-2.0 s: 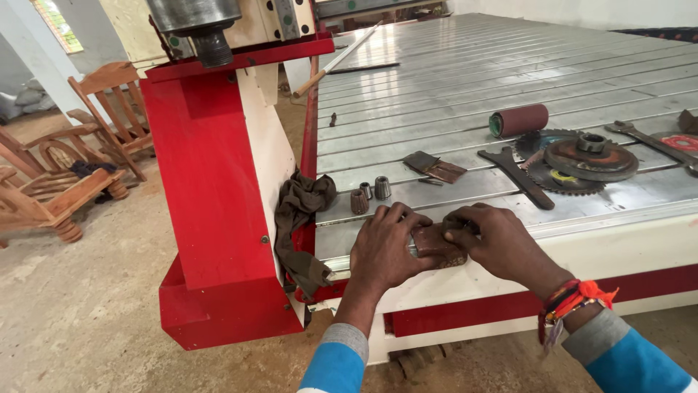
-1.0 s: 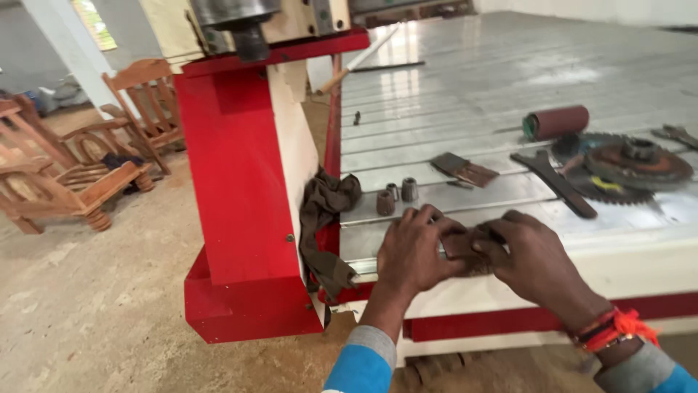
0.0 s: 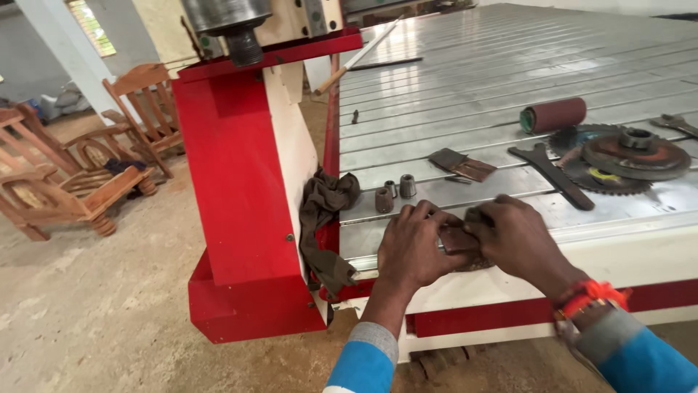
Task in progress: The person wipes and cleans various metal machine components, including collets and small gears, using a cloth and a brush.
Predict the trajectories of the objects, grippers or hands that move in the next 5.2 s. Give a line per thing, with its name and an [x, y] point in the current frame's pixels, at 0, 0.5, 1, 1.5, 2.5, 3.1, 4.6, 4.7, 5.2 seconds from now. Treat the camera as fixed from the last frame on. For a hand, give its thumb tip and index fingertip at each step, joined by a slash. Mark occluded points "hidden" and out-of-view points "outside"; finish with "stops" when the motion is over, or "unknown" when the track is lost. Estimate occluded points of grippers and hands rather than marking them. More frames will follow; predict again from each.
dark metal collet: [476, 219] [477, 243] [470, 235] [465, 230] [471, 239] [469, 240] [478, 248] [472, 242] [454, 238]
right hand: [473, 231]/[475, 225] [472, 241]/[475, 236] [475, 241]/[475, 233] [469, 241]/[472, 238] [474, 249]/[476, 240] [473, 249]/[470, 237] [474, 260]/[461, 237] [468, 259]/[454, 238] [466, 251]/[458, 232]

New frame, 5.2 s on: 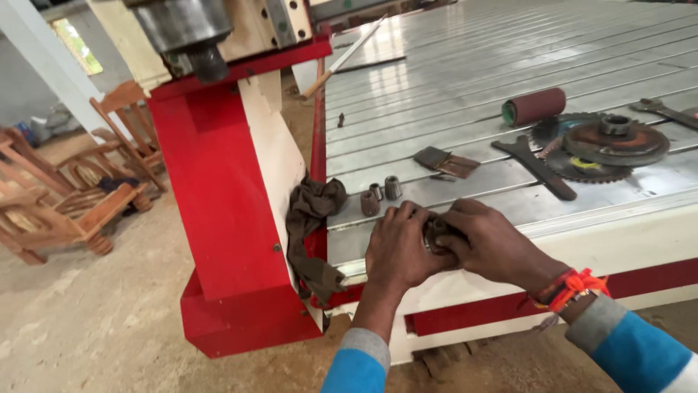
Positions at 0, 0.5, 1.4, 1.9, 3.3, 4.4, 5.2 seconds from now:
reddish-brown sandpaper piece: [438, 245] [448, 242] [440, 240] [442, 236] [449, 236] [437, 230] [441, 236]
dark metal collet: [438, 228] [466, 232] [440, 222] [454, 223] [473, 227] [458, 213] [462, 213]
right hand: [450, 241]/[442, 223] [463, 243]/[454, 225] [453, 235]/[446, 216] [453, 235]/[451, 222] [464, 232]/[463, 221] [456, 225]/[458, 215] [459, 223]/[469, 218]

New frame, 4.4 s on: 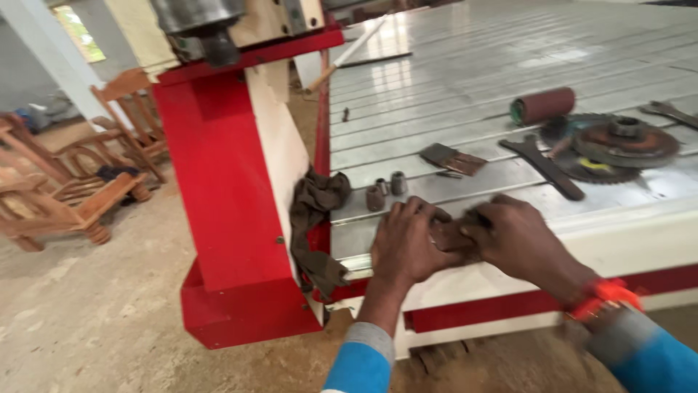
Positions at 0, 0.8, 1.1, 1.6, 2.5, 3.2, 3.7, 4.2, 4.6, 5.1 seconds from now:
reddish-brown sandpaper piece: [449, 237] [454, 244] stops
dark metal collet: [471, 222] [475, 221] [484, 222] [488, 239] [481, 218] [477, 227] [479, 228] [476, 228] [487, 237] [480, 227]
left hand: [474, 269]/[442, 225] [480, 270]/[444, 229] [481, 270]/[450, 228] [480, 271]/[446, 226] [477, 263]/[454, 230] [479, 268]/[457, 230] [473, 262]/[453, 225] [480, 266]/[456, 224] [477, 267]/[453, 224] [482, 269]/[455, 231]
right hand: [470, 233]/[472, 223] [472, 231]/[482, 226] [480, 234]/[483, 226] [481, 240]/[483, 233] [475, 226]/[481, 220] [477, 235]/[481, 231] [474, 234]/[476, 223] [476, 236]/[477, 226] stops

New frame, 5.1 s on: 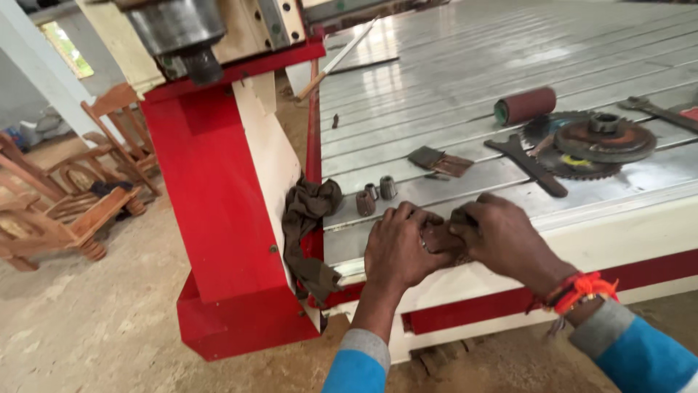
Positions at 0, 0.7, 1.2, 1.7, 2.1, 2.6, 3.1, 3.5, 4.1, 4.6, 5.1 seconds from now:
dark metal collet: [461, 221] [458, 219] [469, 225] [466, 226] [475, 229] [462, 217] [470, 214] [463, 208] [486, 172] [492, 182] [493, 179]
left hand: [465, 261]/[438, 226] [461, 258]/[435, 222] [457, 259]/[435, 223] [464, 260]/[438, 224] [457, 256]/[436, 218] [459, 258]/[436, 222] [458, 257]/[436, 219] [459, 256]/[435, 219] [458, 256]/[431, 222] [460, 263]/[431, 225] [458, 262]/[424, 219]
right hand: [460, 230]/[462, 221] [456, 229]/[459, 221] [460, 233]/[465, 221] [467, 235]/[469, 227] [462, 231]/[464, 219] [462, 227]/[463, 217] [464, 225]/[464, 216] [461, 221]/[463, 213] [495, 162]/[482, 167] [508, 170]/[486, 172] [504, 168]/[485, 172]

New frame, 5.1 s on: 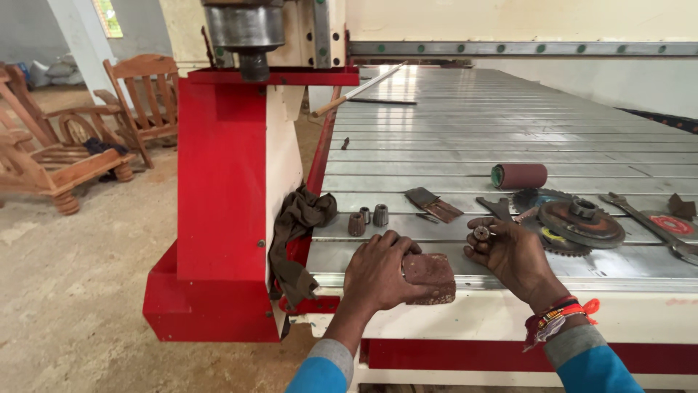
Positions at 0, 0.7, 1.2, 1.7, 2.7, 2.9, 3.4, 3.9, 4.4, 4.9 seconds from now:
reddish-brown sandpaper piece: [430, 277] [406, 363] [406, 363] hidden hidden hidden [414, 389] [393, 249] [424, 206] [465, 239]
dark metal collet: [481, 234] [475, 196] hidden hidden [424, 365] [422, 281] [459, 229] [423, 252] stops
left hand: [433, 301]/[411, 254] [427, 236]/[421, 216] [403, 254]/[401, 247] [410, 319]/[409, 306] outside/[400, 374] outside/[398, 375] [399, 392]/[385, 349] [383, 247]/[376, 223] [424, 203]/[416, 186] [422, 268]/[419, 248]
right hand: [493, 227]/[475, 226] [486, 181]/[478, 178] unknown

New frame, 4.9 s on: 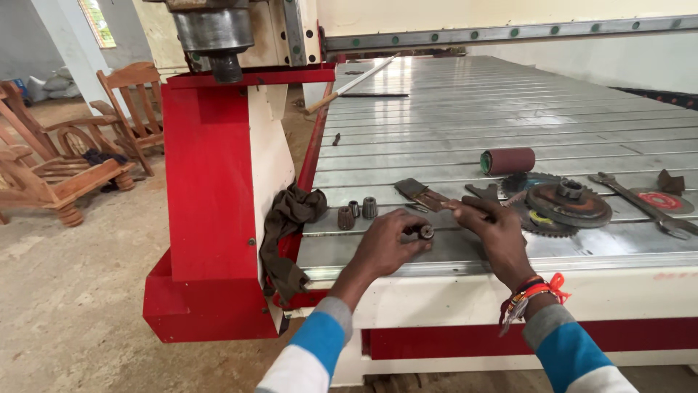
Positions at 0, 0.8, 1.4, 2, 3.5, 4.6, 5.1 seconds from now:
reddish-brown sandpaper piece: [471, 214] [467, 217] [440, 218] [439, 217] [444, 222] stops
dark metal collet: [424, 231] [413, 228] [396, 219] [397, 218] [405, 220] stops
right hand: [466, 211]/[465, 200] [467, 204]/[463, 197] [422, 219]/[433, 221] [422, 215]/[437, 227] [423, 219]/[440, 226] stops

